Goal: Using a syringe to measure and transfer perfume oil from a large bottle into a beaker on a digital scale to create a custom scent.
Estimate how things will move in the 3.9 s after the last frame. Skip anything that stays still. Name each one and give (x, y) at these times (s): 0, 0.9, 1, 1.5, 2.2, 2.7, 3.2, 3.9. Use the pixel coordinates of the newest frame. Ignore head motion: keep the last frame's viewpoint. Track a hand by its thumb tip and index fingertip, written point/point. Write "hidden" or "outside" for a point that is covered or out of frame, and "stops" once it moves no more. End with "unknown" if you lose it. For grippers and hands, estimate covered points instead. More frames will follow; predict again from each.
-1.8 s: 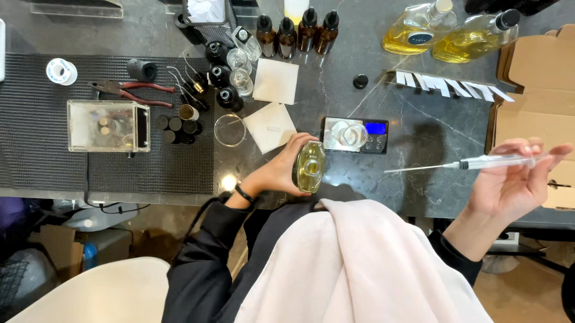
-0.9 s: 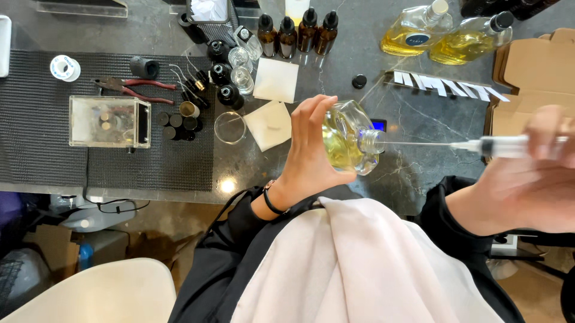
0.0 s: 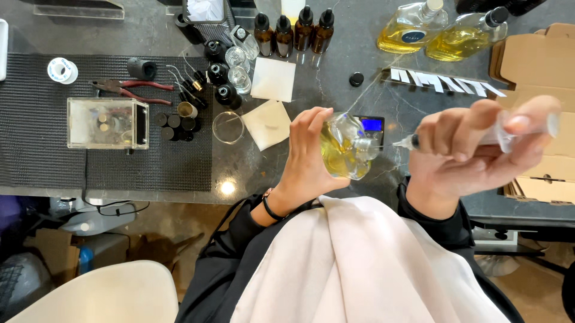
open glass bottle of yellow perfume oil: (348, 146) (316, 153) (318, 150) (349, 147) (338, 143) (304, 142) (319, 140) (343, 147)
clear plastic syringe with long needle: (467, 135) (425, 125) (442, 124) (435, 135) (479, 138) (413, 126) (468, 130) (403, 133)
left hand: (349, 171)/(329, 113) (323, 173)/(303, 124) (326, 170)/(304, 122) (350, 171)/(338, 114) (343, 168)/(324, 112) (313, 162)/(288, 116) (326, 163)/(306, 112) (340, 173)/(333, 112)
right hand: (543, 146)/(506, 134) (475, 108)/(446, 117) (505, 125)/(467, 125) (500, 132)/(457, 137) (562, 161)/(507, 151) (452, 111)/(419, 124) (537, 139)/(500, 136) (446, 129)/(413, 137)

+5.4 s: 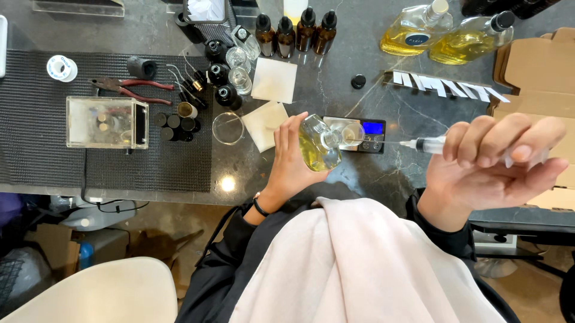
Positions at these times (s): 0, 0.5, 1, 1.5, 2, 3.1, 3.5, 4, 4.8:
open glass bottle of yellow perfume oil: (319, 143) (331, 146) (336, 147) (338, 148) (343, 151) (318, 145) (341, 149) (342, 158) (318, 150)
clear plastic syringe with long needle: (472, 148) (467, 163) (468, 150) (493, 157) (418, 147) (450, 136) (453, 159) (444, 161) (420, 131)
left hand: (331, 167)/(305, 115) (339, 171)/(321, 116) (342, 174)/(325, 116) (343, 175)/(327, 117) (347, 176)/(332, 119) (331, 168)/(305, 117) (345, 177)/(331, 120) (346, 186)/(333, 128) (330, 175)/(305, 123)
right hand: (556, 161)/(510, 158) (551, 181)/(498, 177) (564, 159)/(505, 162) (573, 174)/(527, 180) (488, 148)/(434, 158) (518, 141)/(479, 141) (529, 174)/(480, 170) (526, 169)/(470, 172) (461, 111)/(437, 116)

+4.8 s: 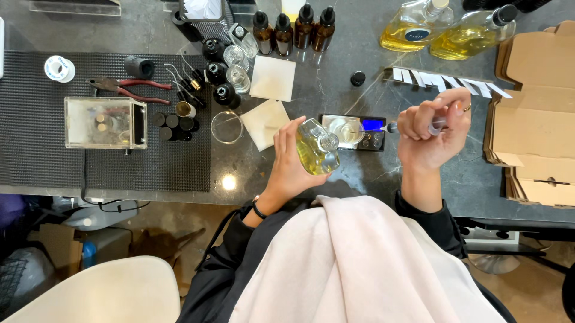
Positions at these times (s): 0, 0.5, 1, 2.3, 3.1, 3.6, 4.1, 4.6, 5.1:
open glass bottle of yellow perfume oil: (317, 147) (331, 145) (345, 158) (321, 144) (341, 154) (316, 142) (319, 142) (341, 148) (342, 156)
clear plastic syringe with long needle: (420, 127) (484, 154) (405, 151) (477, 137) (418, 144) (436, 136) (450, 128) (452, 145) (433, 152)
left hand: (329, 172)/(304, 120) (340, 171)/(321, 117) (343, 188)/(338, 122) (334, 170)/(307, 115) (344, 183)/(332, 123) (329, 168)/(301, 115) (331, 168)/(304, 115) (348, 176)/(332, 118) (347, 184)/(334, 126)
right hand: (461, 105)/(437, 111) (572, 172)/(520, 167) (464, 146)/(418, 158) (564, 151)/(516, 144) (487, 139)/(440, 149) (505, 136)/(464, 122) (522, 132)/(481, 123) (525, 155)/(479, 153) (508, 155)/(456, 160)

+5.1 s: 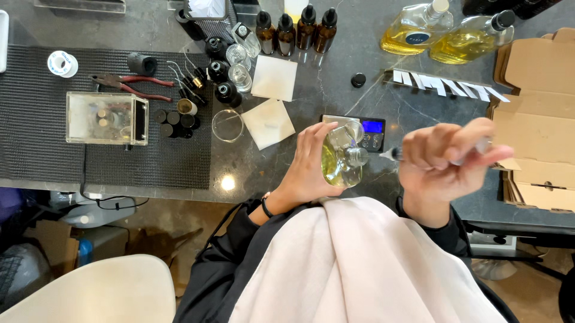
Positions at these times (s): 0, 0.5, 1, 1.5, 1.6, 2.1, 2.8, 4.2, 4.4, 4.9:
open glass bottle of yellow perfume oil: (342, 156) (317, 149) (319, 148) (341, 153) (346, 156) (330, 151) (319, 145) (319, 149) (319, 150) (328, 150)
clear plastic syringe with long needle: (433, 151) (435, 136) (448, 134) (433, 150) (409, 151) (492, 160) (439, 126) (435, 130) (419, 125) (472, 162)
left hand: (347, 184)/(335, 126) (329, 175)/(305, 122) (330, 175)/(306, 120) (346, 181)/(334, 122) (344, 185)/(339, 123) (340, 177)/(322, 122) (330, 170)/(306, 117) (330, 174)/(308, 121) (330, 174)/(308, 123) (340, 174)/(317, 121)
right hand: (506, 154)/(456, 159) (495, 130)/(455, 134) (519, 139)/(479, 136) (496, 158)/(450, 160) (468, 151)/(424, 159) outside/(548, 160) (502, 122)/(468, 116) (501, 127)/(457, 132) (455, 106)/(434, 115) (554, 183)/(510, 173)

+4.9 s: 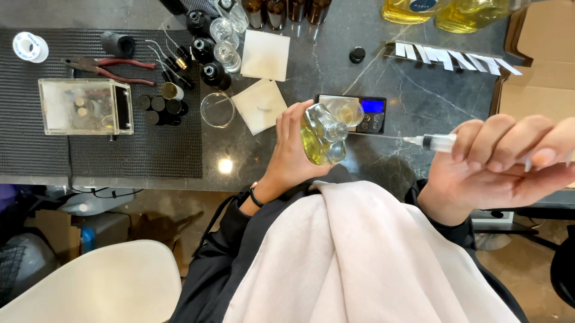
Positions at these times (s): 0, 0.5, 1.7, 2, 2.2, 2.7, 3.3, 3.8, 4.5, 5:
open glass bottle of yellow perfume oil: (323, 135) (335, 144) (321, 136) (331, 138) (339, 144) (324, 137) (313, 133) (330, 135) (326, 139) (315, 138)
clear plastic syringe with long needle: (481, 148) (387, 134) (477, 130) (441, 139) (394, 135) (501, 140) (425, 110) (467, 143) (496, 145) (417, 111)
left hand: (336, 160)/(311, 103) (334, 173)/(326, 108) (332, 163)/(309, 105) (341, 165)/(321, 106) (339, 174)/(331, 108) (335, 163)/(312, 106) (328, 159)/(299, 103) (341, 162)/(320, 102) (338, 165)/(316, 109) (329, 163)/(303, 107)
right hand: (573, 172)/(523, 161) (442, 129)/(396, 136) (570, 143)/(520, 138) (515, 150)/(466, 149) (451, 131)/(406, 141) outside/(539, 154) (480, 92)/(449, 100) (555, 162)/(502, 158) outside/(544, 165) (459, 90)/(436, 95)

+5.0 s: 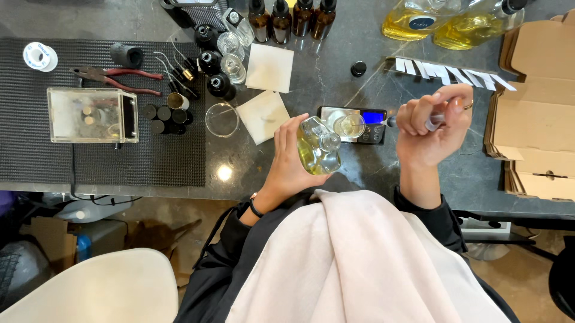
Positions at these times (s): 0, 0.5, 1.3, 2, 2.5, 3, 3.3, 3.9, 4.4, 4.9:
open glass bottle of yellow perfume oil: (318, 146) (330, 146) (333, 150) (316, 143) (335, 146) (341, 156) (323, 147) (315, 144) (336, 148) (338, 153)
clear plastic syringe with long needle: (419, 122) (481, 160) (487, 157) (429, 122) (471, 159) (421, 147) (493, 148) (439, 123) (444, 155) (463, 154)
left hand: (331, 171)/(306, 116) (340, 172)/(320, 116) (340, 177)/(324, 120) (327, 171)/(304, 113) (344, 173)/(326, 116) (344, 183)/(336, 122) (333, 175)/(312, 118) (327, 171)/(303, 114) (343, 176)/(329, 117) (345, 180)/(330, 121)
right hand: (460, 102)/(437, 107) (571, 184)/(517, 174) outside/(510, 172) (477, 105)/(452, 111) (558, 177)/(505, 171) (490, 147)/(441, 151) outside/(523, 156) (510, 121)/(473, 109) (524, 168)/(474, 165) (552, 168)/(496, 164)

